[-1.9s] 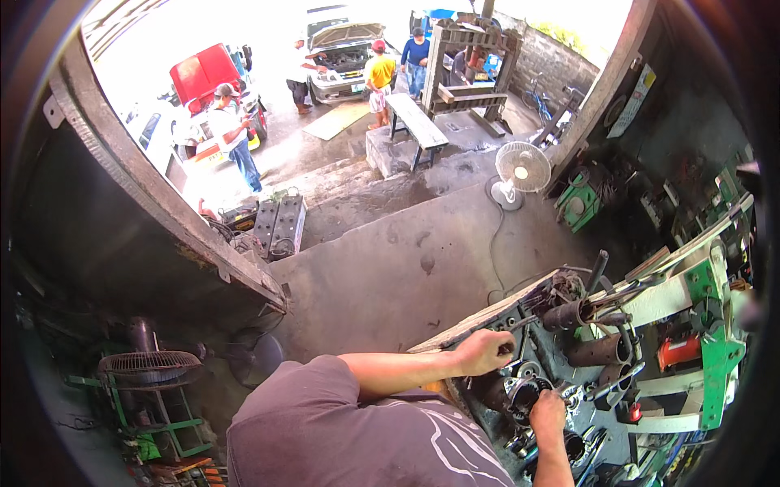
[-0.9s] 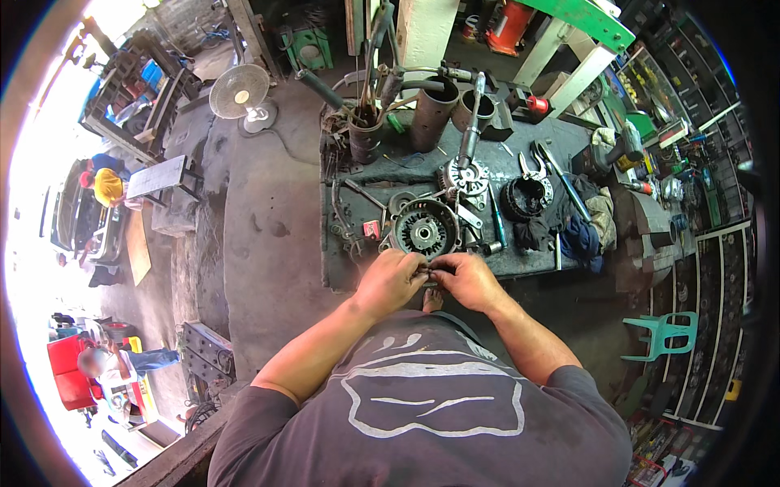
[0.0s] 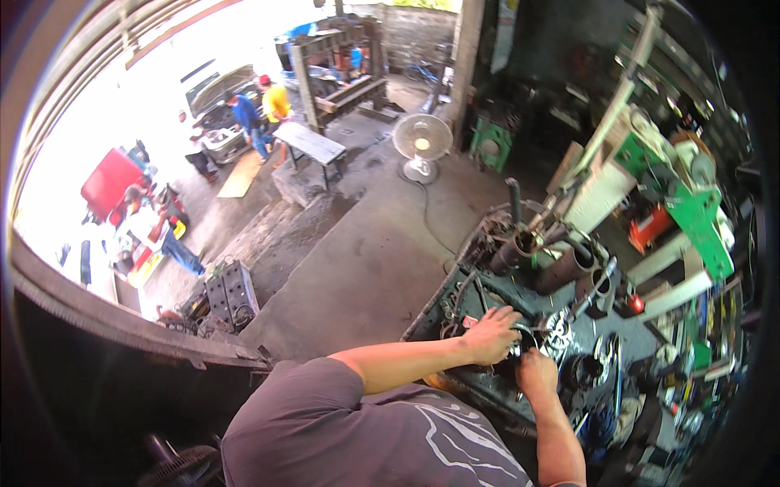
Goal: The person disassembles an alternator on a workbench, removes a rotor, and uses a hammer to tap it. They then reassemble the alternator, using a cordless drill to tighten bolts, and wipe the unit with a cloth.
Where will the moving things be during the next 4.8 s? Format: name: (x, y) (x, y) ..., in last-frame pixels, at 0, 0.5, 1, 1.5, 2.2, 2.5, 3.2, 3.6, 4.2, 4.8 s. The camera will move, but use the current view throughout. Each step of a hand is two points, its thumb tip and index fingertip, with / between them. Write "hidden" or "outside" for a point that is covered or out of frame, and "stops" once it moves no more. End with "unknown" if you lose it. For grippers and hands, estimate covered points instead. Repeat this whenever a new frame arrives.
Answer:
left hand: (505, 352)/(516, 336) (516, 344)/(516, 342) (515, 348)/(521, 337) (519, 346)/(520, 337) (517, 348)/(523, 338) (511, 349)/(520, 340) (514, 348)/(514, 342) (512, 348)/(512, 342) (487, 319)/(498, 308) (440, 311)/(443, 304)
right hand: (522, 363)/(523, 366) (518, 362)/(523, 361) (518, 359)/(522, 361) (516, 363)/(523, 359) (517, 362)/(523, 357) (515, 362)/(518, 357) (516, 362)/(520, 359) (517, 363)/(519, 362) (528, 362)/(532, 357) (531, 386)/(535, 380)

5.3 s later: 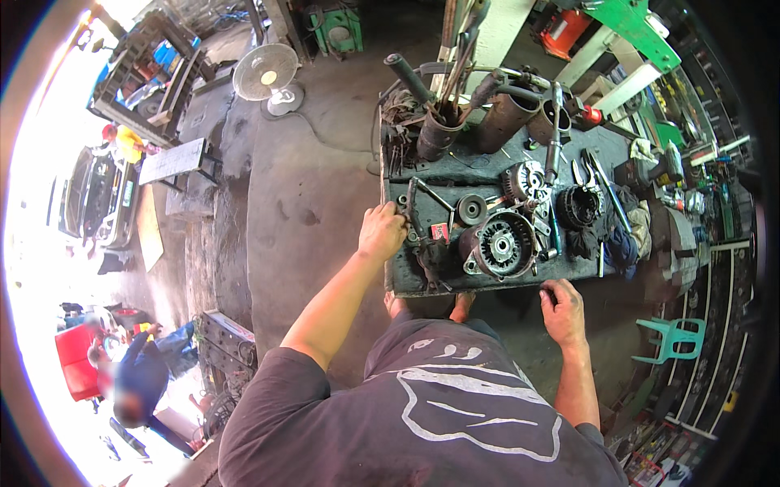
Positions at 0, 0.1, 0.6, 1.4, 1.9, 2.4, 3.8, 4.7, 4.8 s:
round metal alternator front housing: (502, 245) (502, 245) (502, 245) (494, 241) (497, 240) (505, 229) hidden hidden hidden
blue-handled screwdriver: (555, 231) (555, 231) (555, 231) (546, 224) (571, 225) (611, 207) hidden hidden hidden
left hand: (405, 229)/(402, 226) (404, 227)/(400, 226) (390, 224)/(388, 221) (485, 260)/(485, 254) (481, 259)/(480, 254) (504, 247)/(501, 245) (481, 245)/(487, 222) (476, 254)/(486, 221) (479, 256)/(488, 223)
right hand: (544, 293)/(546, 286) (543, 295)/(544, 289) (537, 293)/(540, 287) (544, 239)/(552, 233) (571, 234)/(576, 228) (616, 204)/(620, 188) (506, 243)/(512, 227) (487, 240)/(496, 223) (487, 243)/(495, 224)

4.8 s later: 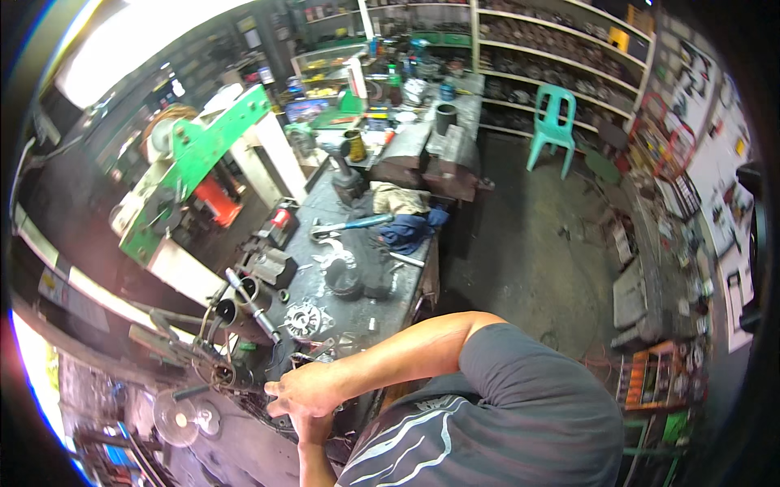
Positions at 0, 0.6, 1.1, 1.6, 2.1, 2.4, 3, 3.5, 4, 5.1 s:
round metal alternator front housing: hidden hidden hidden hidden (321, 382) (324, 382) (328, 376) (327, 376) (341, 386) (323, 381)
blue-handled screwdriver: hidden hidden hidden hidden (310, 384) (310, 389) (321, 384) (329, 385) (330, 407) (300, 363)
left hand: (336, 397)/(314, 377) (331, 391)/(322, 379) (329, 392)/(321, 378) (334, 394)/(333, 392) (337, 381)/(311, 367) (344, 379)/(311, 367) (360, 387)/(315, 370) (352, 392)/(320, 375) (348, 397)/(329, 381) (340, 384)/(331, 375)
right hand: (292, 415)/(285, 400) (307, 411)/(298, 397) (308, 417)/(298, 400) (313, 403)/(302, 394) (315, 377)/(300, 373) (309, 390)/(296, 386) (312, 385)/(308, 383) (337, 408)/(333, 401) (322, 429)/(324, 413) (291, 360)/(305, 367)

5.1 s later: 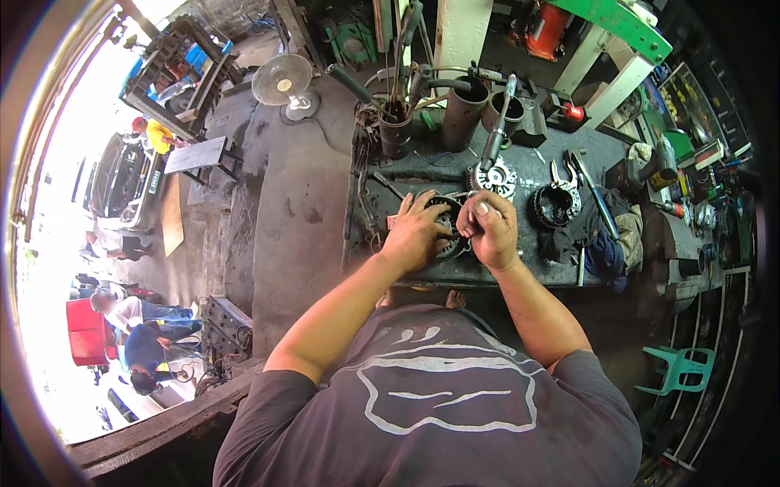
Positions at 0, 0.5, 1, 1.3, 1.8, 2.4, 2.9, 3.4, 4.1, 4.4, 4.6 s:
blue-handled screwdriver: (477, 213) (475, 213) (478, 225) (463, 221) (463, 221) (464, 223) (468, 229) (471, 228) (457, 248) (455, 239) (464, 223)
left hand: (444, 248)/(450, 235) (449, 242)/(450, 233) (469, 237)/(470, 228) (470, 237)/(468, 223) (467, 236)/(463, 228) (452, 247)/(451, 239) (451, 262)/(453, 247) (439, 270)/(452, 248) (441, 266)/(453, 245) (438, 271)/(449, 255) (440, 258)/(449, 238)
right hand: (479, 203)/(471, 218) (470, 212)/(466, 222) (477, 232)/(482, 211) (455, 226)/(477, 204) (461, 219)/(472, 201) (458, 237)/(437, 233) (465, 247)/(439, 242) (449, 225)/(451, 219) (435, 248)/(451, 245) (430, 231)/(446, 231) (435, 221)/(448, 212)

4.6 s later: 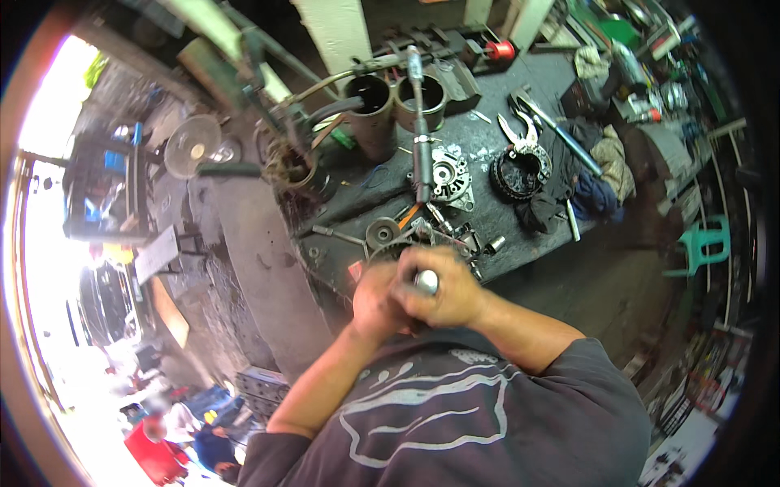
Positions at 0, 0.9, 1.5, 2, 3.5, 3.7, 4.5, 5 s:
round metal alternator front housing: (400, 268) (400, 257) (409, 250) (406, 250) (394, 276) (400, 273) (391, 270) (402, 266)
blue-handled screwdriver: (424, 281) (422, 246) (425, 240) (409, 242) (397, 282) (392, 275) (370, 248) (387, 260)
left hand: (418, 300)/(418, 279) (406, 263)/(404, 243) (420, 250)/(411, 236) (427, 239)/(416, 229) (405, 273)/(399, 258) (403, 263)/(397, 262) (396, 251)/(394, 238) (407, 251)/(401, 238)
right hand: (391, 297)/(401, 276) (416, 257)/(412, 228) (421, 252)/(418, 228) (415, 244)/(405, 215) (369, 278)/(373, 250) (404, 276)/(380, 258) (368, 269)/(384, 242) (391, 279)/(397, 249)

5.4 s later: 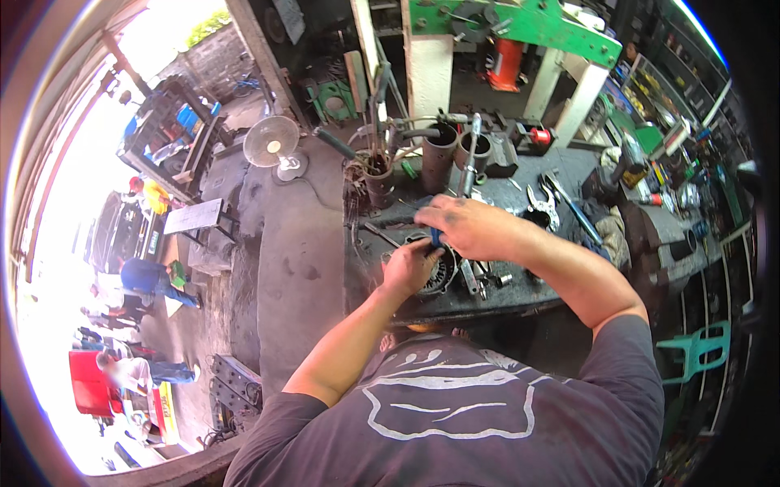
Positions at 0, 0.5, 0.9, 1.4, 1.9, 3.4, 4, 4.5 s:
blue-handled screwdriver: (435, 237) (441, 237) (447, 231) (452, 246) (443, 240) (439, 245) (448, 239) (450, 252)
left hand: (444, 254)/(437, 245) (448, 255)/(441, 248) (447, 260)/(444, 251) (447, 280)/(447, 266) (444, 283)/(443, 270) (439, 287)/(438, 273) (404, 275)/(399, 244) (425, 261)/(428, 245)
right hand: (423, 240)/(435, 221) (444, 234)/(450, 215) (442, 227)/(447, 217) (463, 240)/(452, 226) (430, 237)/(427, 221) (432, 244)/(424, 243) (442, 248)/(442, 221) (439, 260)/(446, 235)

